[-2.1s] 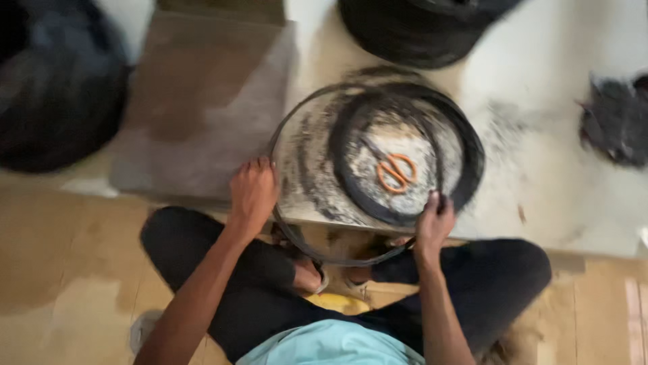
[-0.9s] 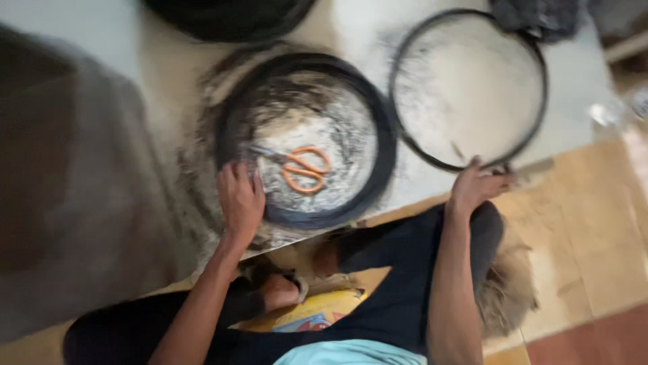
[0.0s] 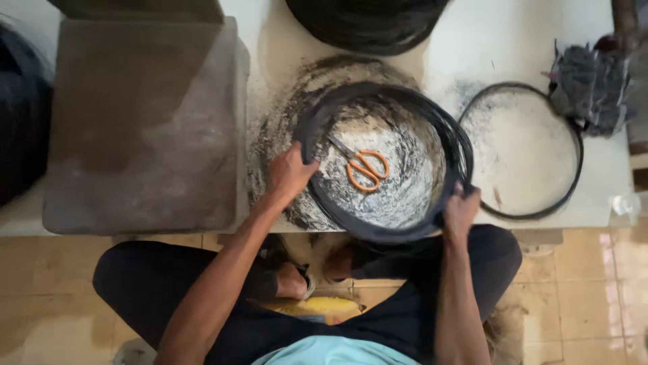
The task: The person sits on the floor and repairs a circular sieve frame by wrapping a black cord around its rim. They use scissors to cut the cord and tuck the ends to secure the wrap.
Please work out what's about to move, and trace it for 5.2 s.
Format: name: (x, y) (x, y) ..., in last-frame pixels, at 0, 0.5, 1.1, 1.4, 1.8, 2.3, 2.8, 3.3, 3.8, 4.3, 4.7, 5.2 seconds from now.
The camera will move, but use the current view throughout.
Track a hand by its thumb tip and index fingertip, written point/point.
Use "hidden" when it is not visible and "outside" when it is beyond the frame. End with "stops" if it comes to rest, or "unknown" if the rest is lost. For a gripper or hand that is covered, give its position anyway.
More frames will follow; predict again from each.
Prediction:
thick black wire coil: (383, 162) (291, 135) (177, 158) (165, 163) stops
left hand: (317, 163)/(304, 160) (191, 179)/(169, 172) (107, 200)/(78, 192) (195, 213)/(179, 190) (202, 215)/(184, 189) (209, 215)/(190, 189) (209, 217)/(191, 192) (209, 218)/(191, 194) stops
right hand: (460, 185)/(465, 185) (387, 151)/(394, 147) (252, 155)/(273, 141) (253, 184)/(281, 152) (245, 201)/(273, 158) (254, 202)/(282, 160) (255, 204)/(279, 166) (257, 203)/(279, 168) stops

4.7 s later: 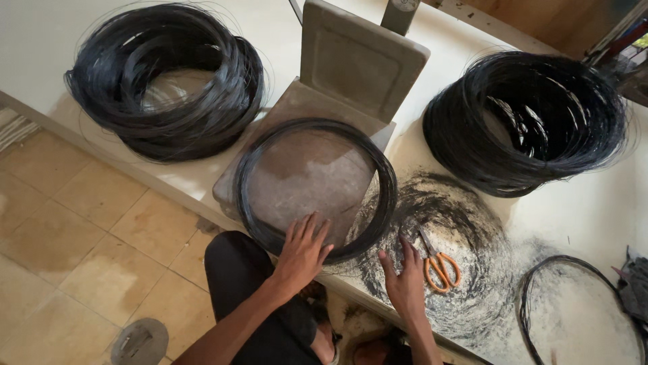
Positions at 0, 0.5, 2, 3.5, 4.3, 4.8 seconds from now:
left hand: (332, 246)/(329, 221) (333, 245)/(329, 221) (332, 246)/(326, 221) (356, 280)/(365, 267) (258, 193)/(250, 181) (260, 183)/(254, 168)
right hand: (381, 253)/(400, 236) (381, 253)/(399, 237) (380, 254)/(400, 237) (402, 297)/(408, 284) (382, 212)/(413, 199) (370, 202)/(399, 186)

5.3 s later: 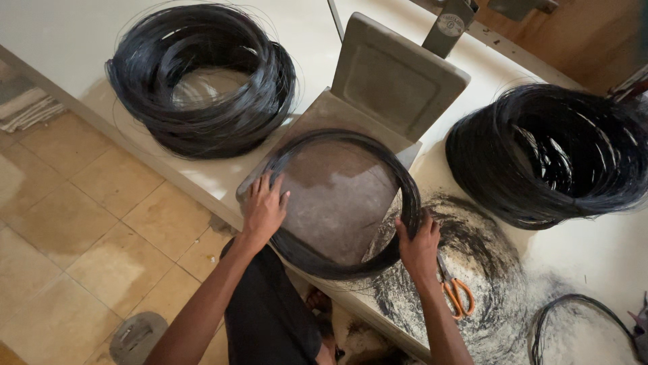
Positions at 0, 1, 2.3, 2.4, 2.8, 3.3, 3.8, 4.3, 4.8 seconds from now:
thick black wire coil: (338, 204) (340, 203) (341, 205) (340, 205) (340, 204) (358, 219) (471, 289) (455, 287) (455, 288)
left hand: (286, 194)/(282, 176) (285, 177)/(279, 159) (286, 176)/(278, 155) (285, 177)/(276, 156) (284, 176)/(269, 164) (305, 186)/(286, 181) (434, 247)/(413, 230) (420, 244)/(419, 231) (414, 237)/(409, 234)
right hand: (395, 222)/(424, 209) (398, 220)/(428, 207) (401, 213)/(431, 203) (401, 214)/(432, 202) (406, 212)/(422, 223) (439, 239)/(441, 240) (533, 338)/(537, 344) (519, 341)/(521, 341) (546, 343)/(546, 344)

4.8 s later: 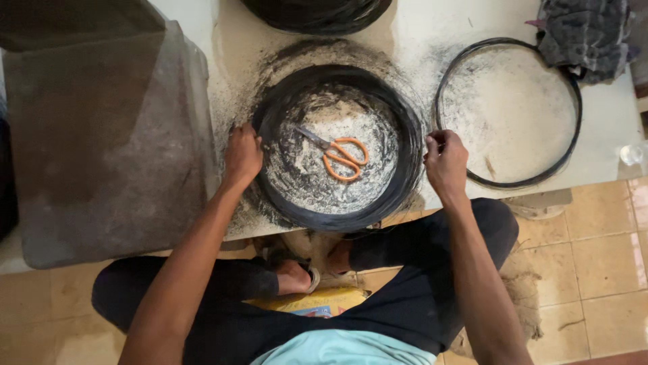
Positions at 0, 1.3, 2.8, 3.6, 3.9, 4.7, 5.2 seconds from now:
left hand: (259, 136)/(253, 135) (313, 228)/(311, 225) (274, 181)/(264, 159) (275, 178)/(264, 156) (274, 180)/(264, 157) (332, 222)/(332, 214) (336, 229)/(339, 225)
right hand: (429, 138)/(431, 138) (350, 232)/(348, 230) (382, 191)/(403, 176) (381, 192)/(403, 176) (381, 192)/(403, 176) (411, 181)/(416, 180) (417, 192)/(416, 203)

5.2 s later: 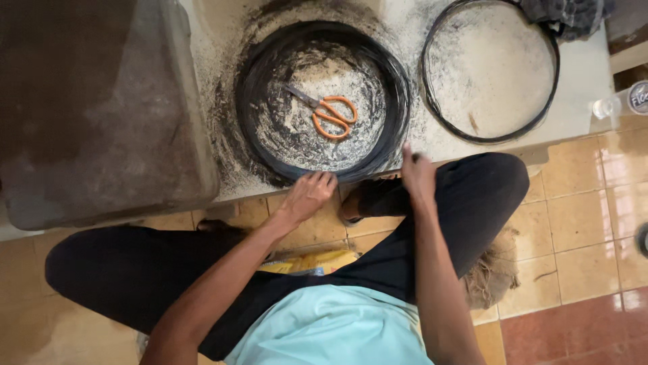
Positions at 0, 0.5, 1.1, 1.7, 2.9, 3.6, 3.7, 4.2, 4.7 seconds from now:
left hand: (328, 187)/(332, 183) (333, 191)/(335, 192) (283, 152)/(279, 148) (241, 118)/(242, 128) (292, 173)/(292, 175) (295, 175)/(293, 171) (293, 175)/(295, 166) (293, 172)/(291, 172) (286, 178)/(286, 170)
right hand: (407, 146)/(405, 159) (384, 150)/(390, 162) (386, 162)/(401, 149) (302, 184)/(309, 172) (301, 186)/(304, 178) stops

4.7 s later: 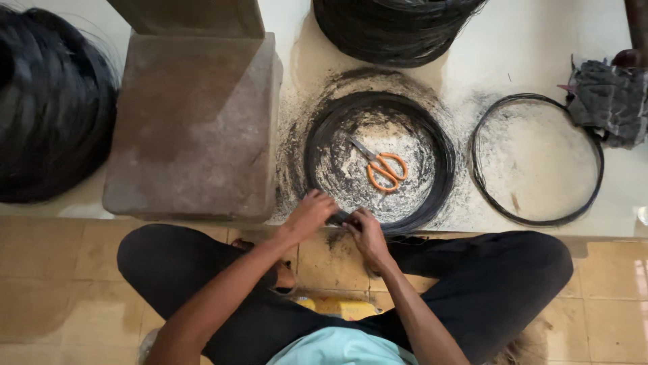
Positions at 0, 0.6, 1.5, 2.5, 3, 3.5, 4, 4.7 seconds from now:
thick black wire coil: (379, 162) (379, 163) (391, 152) stops
left hand: (333, 217)/(335, 210) (320, 149)/(304, 143) (317, 143)/(314, 132) (361, 226)/(364, 221) (368, 230)/(366, 225) (392, 239)/(395, 220) (398, 231)/(399, 227) (454, 208)/(449, 203)
right hand: (342, 226)/(346, 222) (446, 184)/(463, 180) (467, 177)/(473, 174) (393, 228)/(392, 227) (444, 195)/(461, 204) (443, 204)/(450, 205) (462, 183)/(476, 186) (464, 186)/(465, 178)

